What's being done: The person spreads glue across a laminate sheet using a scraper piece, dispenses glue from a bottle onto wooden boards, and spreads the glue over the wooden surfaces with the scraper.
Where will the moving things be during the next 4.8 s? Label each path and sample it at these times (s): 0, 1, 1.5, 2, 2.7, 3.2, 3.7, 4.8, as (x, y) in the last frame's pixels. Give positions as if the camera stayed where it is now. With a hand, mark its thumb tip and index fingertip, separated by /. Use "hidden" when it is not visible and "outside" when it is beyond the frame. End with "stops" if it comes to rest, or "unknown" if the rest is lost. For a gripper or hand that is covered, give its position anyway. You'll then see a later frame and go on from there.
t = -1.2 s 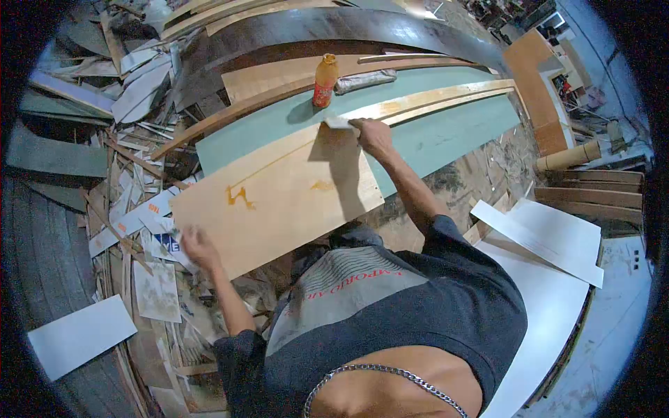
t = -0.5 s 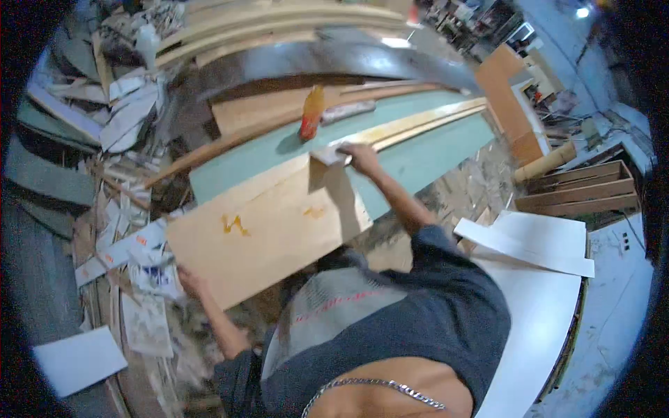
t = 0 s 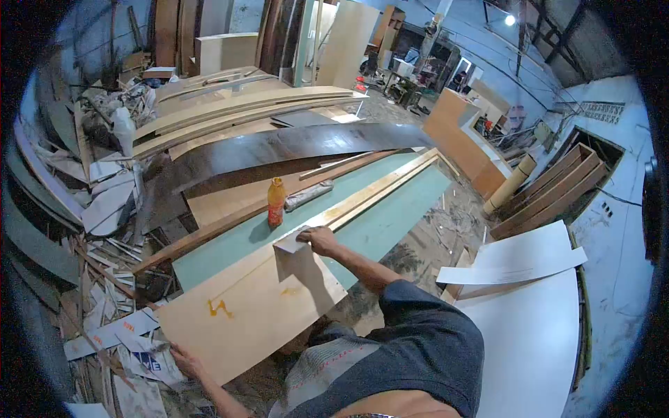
small white scraper piece: (292, 243) (300, 265) (293, 241) (326, 280) (335, 273) (323, 273) (321, 256) (300, 261)
right hand: (310, 241)/(299, 238) (322, 267)/(311, 263) (311, 240)/(302, 236) (345, 268)/(335, 272) (357, 278)/(345, 271) (338, 274)/(329, 267) (332, 270)/(327, 261) (306, 272)/(310, 264)

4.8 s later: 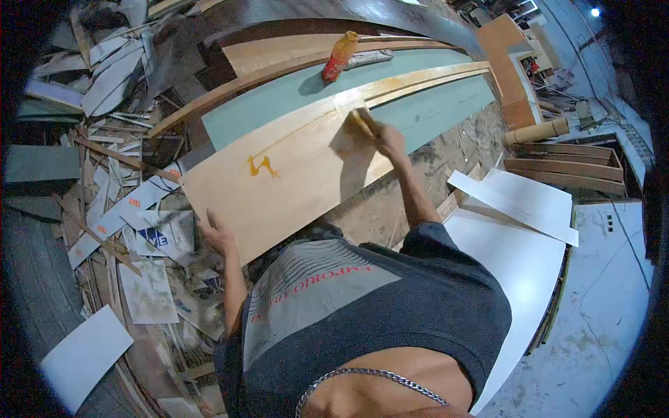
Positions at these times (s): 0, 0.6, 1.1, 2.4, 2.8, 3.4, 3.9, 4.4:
small white scraper piece: (363, 123) (386, 137) (381, 131) (363, 131) (381, 170) (361, 112) (413, 186) (359, 122)
right hand: (368, 136)/(372, 128) (399, 153)/(393, 139) (393, 144)/(389, 129) (370, 151)/(371, 145) (389, 190)/(388, 180) (381, 119)/(371, 111) (424, 188)/(415, 188) (374, 127)/(367, 118)

